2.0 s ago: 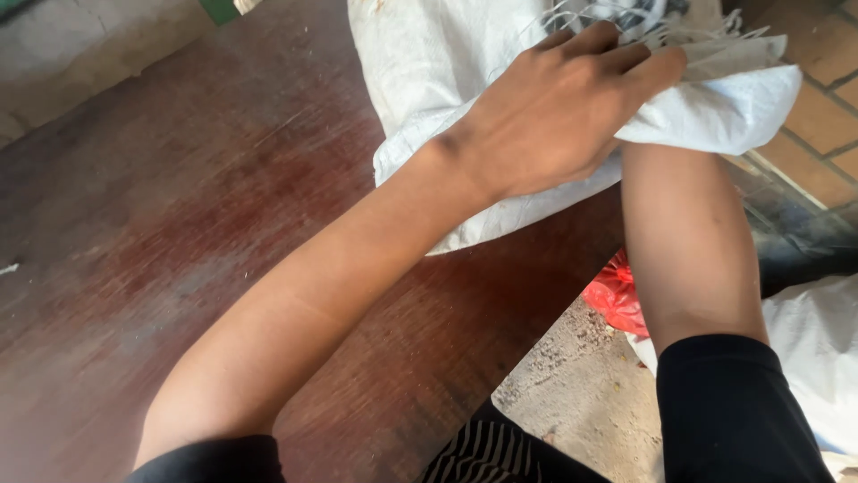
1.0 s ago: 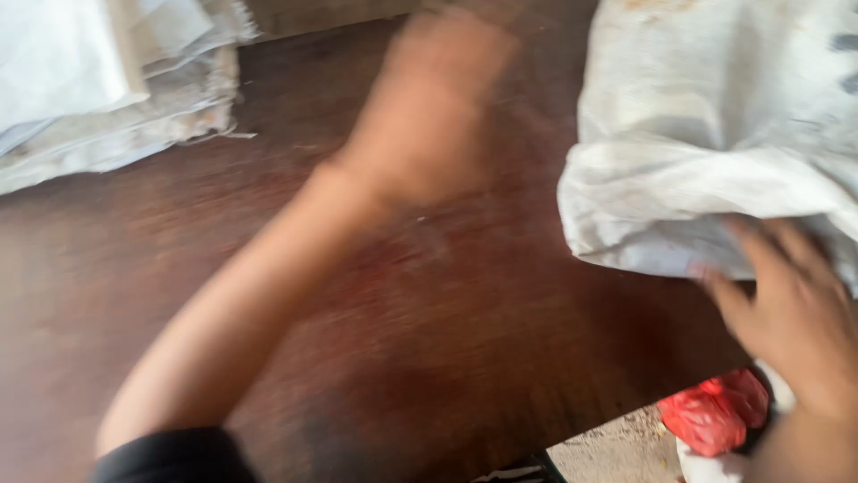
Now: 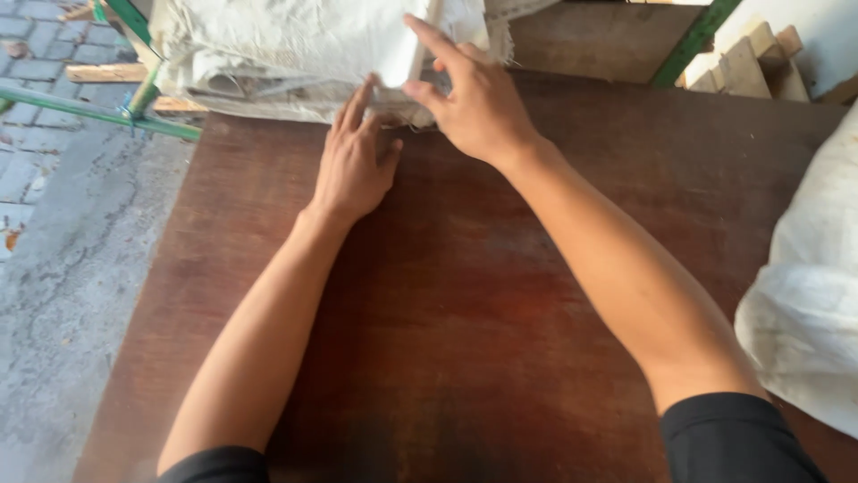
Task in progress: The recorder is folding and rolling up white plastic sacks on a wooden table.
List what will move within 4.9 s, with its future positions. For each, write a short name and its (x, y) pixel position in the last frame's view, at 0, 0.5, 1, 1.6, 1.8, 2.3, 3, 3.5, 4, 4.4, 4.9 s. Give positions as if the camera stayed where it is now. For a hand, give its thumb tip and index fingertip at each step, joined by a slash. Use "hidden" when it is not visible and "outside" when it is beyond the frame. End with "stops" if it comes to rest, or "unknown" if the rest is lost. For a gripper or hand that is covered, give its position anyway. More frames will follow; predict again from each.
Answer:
white woven sack with black handwriting: (302, 34) (325, 39) (461, 53) (498, 96) (501, 125) (520, 160) (524, 188) (516, 265) (508, 299) (505, 308) (597, 257)
left hand: (397, 144)/(397, 118) (302, 78)/(253, 72) (304, 76)/(282, 93) (355, 107)/(340, 75) (373, 125)/(351, 95) (414, 120)/(378, 93) (418, 151)/(413, 120) (388, 154)/(401, 155) (524, 299)/(535, 227) (409, 294)/(424, 212) (512, 393)/(541, 313)
right hand: (407, 90)/(409, 31) (455, 58)/(453, 51) (604, 135)/(601, 128) (632, 237)/(651, 194) (631, 243)/(644, 245) (659, 199)/(702, 156) (670, 209)/(676, 183) (716, 199)/(698, 190) (577, 334)/(573, 249) (595, 368)/(577, 277) (614, 338)/(655, 264)

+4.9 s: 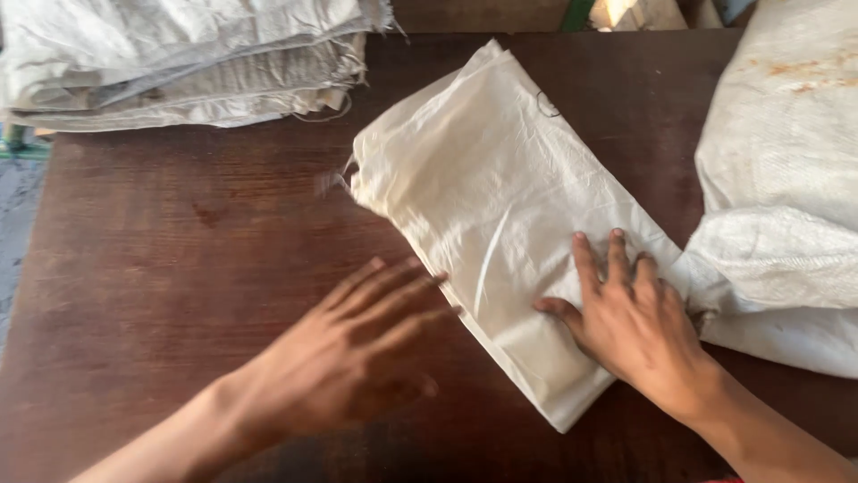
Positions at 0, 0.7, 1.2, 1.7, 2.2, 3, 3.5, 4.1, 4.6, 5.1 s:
white woven sack with black handwriting: (516, 228) (481, 176) (488, 153) (486, 145) (484, 146) (484, 145) (489, 146) (494, 153) (494, 138) (496, 142)
left hand: (425, 390)/(447, 302) (411, 287)/(426, 244) (395, 260)/(404, 233) (392, 238)/(388, 227) (394, 236)/(382, 218) (387, 223)/(355, 226) (386, 247)/(389, 217) (397, 224)/(366, 222) (384, 239)/(385, 219) (395, 212)/(364, 221)
right hand: (539, 308)/(571, 227) (538, 313)/(531, 237) (549, 273)/(540, 253) (569, 268)/(570, 262) (575, 251)/(565, 243) (568, 249)/(572, 239) (568, 269)/(565, 248) (573, 259)/(576, 248) (567, 253)/(572, 238) (574, 242)/(578, 228)

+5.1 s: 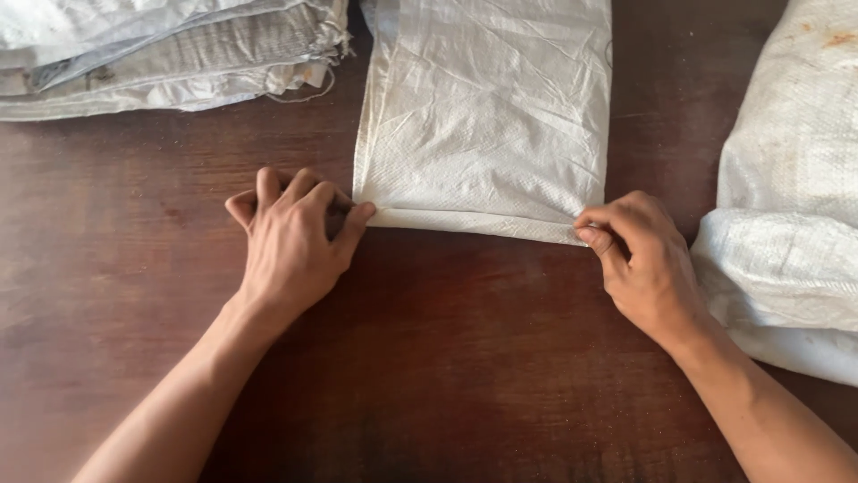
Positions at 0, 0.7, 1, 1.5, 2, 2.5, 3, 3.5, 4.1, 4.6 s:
white woven sack with black handwriting: (483, 123) (478, 128) (482, 130) (482, 136) (477, 136) (471, 137) (470, 133) (469, 137) (460, 125) (456, 133)
left hand: (369, 212)/(336, 223) (357, 230)/(353, 218) (366, 212)/(336, 217) (361, 222)/(366, 206) (378, 231)/(365, 217) (367, 211)/(352, 205) (364, 229)/(357, 212) (359, 218)/(354, 208) (354, 209)/(336, 201) (352, 205)/(325, 190)
right hand: (577, 236)/(581, 219) (575, 239)/(580, 224) (580, 235)/(583, 220) (570, 251)/(580, 236) (579, 233)/(581, 224) (560, 250)/(570, 229) (571, 226)/(570, 220) (557, 256)/(568, 226) (571, 216)/(580, 205) (544, 256)/(561, 221)

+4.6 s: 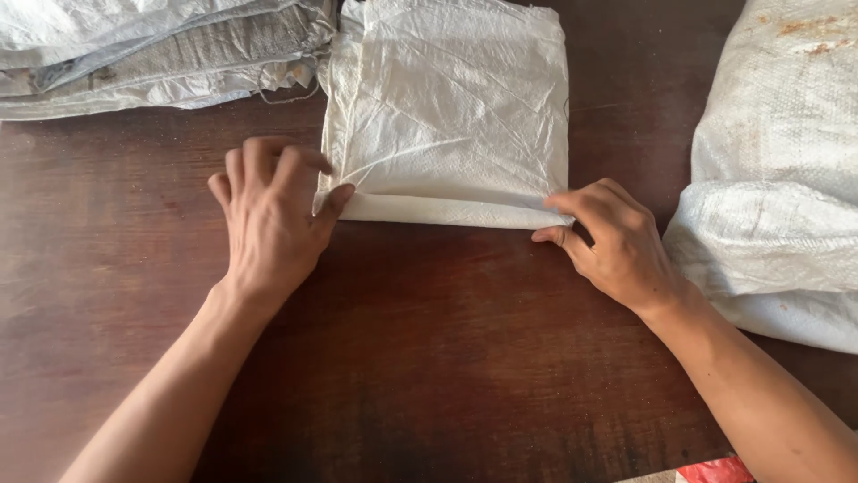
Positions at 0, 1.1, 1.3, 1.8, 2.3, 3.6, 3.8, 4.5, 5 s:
white woven sack with black handwriting: (446, 123) (448, 129) (450, 138) (450, 144) (447, 147) (440, 159) (441, 167) (438, 179) (437, 181)
left hand: (350, 193)/(324, 180) (343, 205)/(322, 190) (347, 220)/(331, 199) (333, 189)/(318, 192) (356, 236)/(343, 199) (349, 209)/(323, 192) (345, 207)/(318, 198) (335, 203)/(309, 177) (348, 209)/(327, 186)
right hand: (531, 238)/(545, 205) (546, 220)/(548, 204) (557, 209)/(559, 196) (532, 239)/(545, 213) (540, 227)/(544, 206) (530, 234)/(538, 191) (535, 229)/(535, 200) (515, 234)/(521, 201) (512, 238)/(523, 190)

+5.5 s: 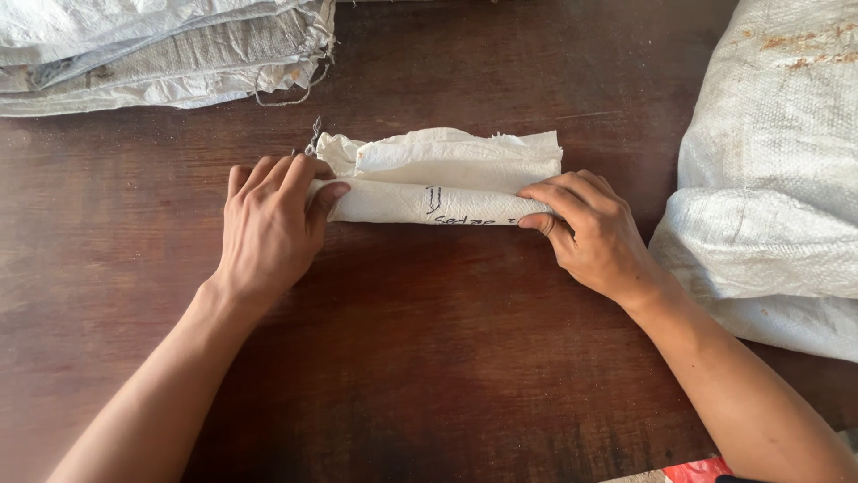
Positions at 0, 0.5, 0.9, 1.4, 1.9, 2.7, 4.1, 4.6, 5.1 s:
white woven sack with black handwriting: (436, 188) (442, 191) (441, 198) (438, 197) (433, 207) (490, 273) outside outside outside
left hand: (343, 187)/(320, 175) (361, 201)/(324, 173) (347, 186)/(319, 193) (365, 213)/(332, 166) (379, 233)/(320, 211) (407, 294)/(401, 215) unknown
right hand: (520, 219)/(522, 196) (527, 210)/(533, 190) (520, 229)/(528, 185) (535, 215)/(532, 190) (501, 257)/(510, 179) (548, 322)/(551, 248) outside outside outside

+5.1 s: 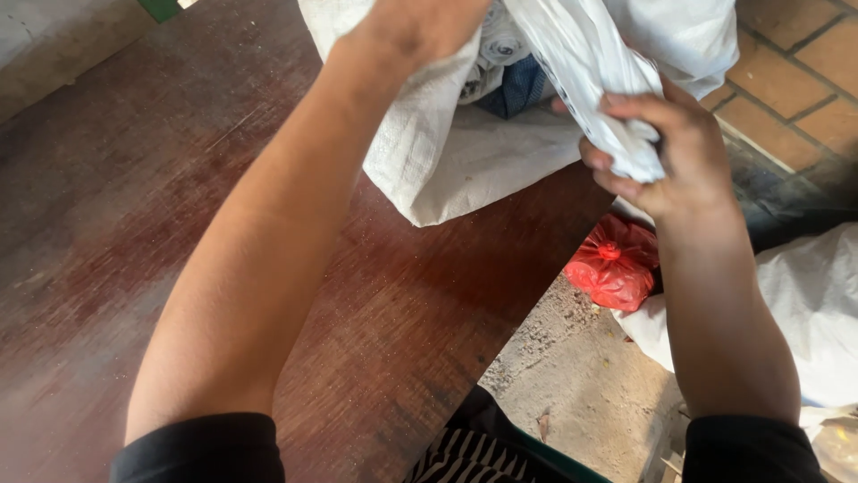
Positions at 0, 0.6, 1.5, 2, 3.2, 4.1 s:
large stained white sack holding rolled sacks: hidden (517, 68) (203, 144) stops
right hand: (615, 99)/(578, 70) outside (507, 35)/outside (335, 366)/(308, 307) (129, 313)/(114, 274) (162, 343)/(131, 340)

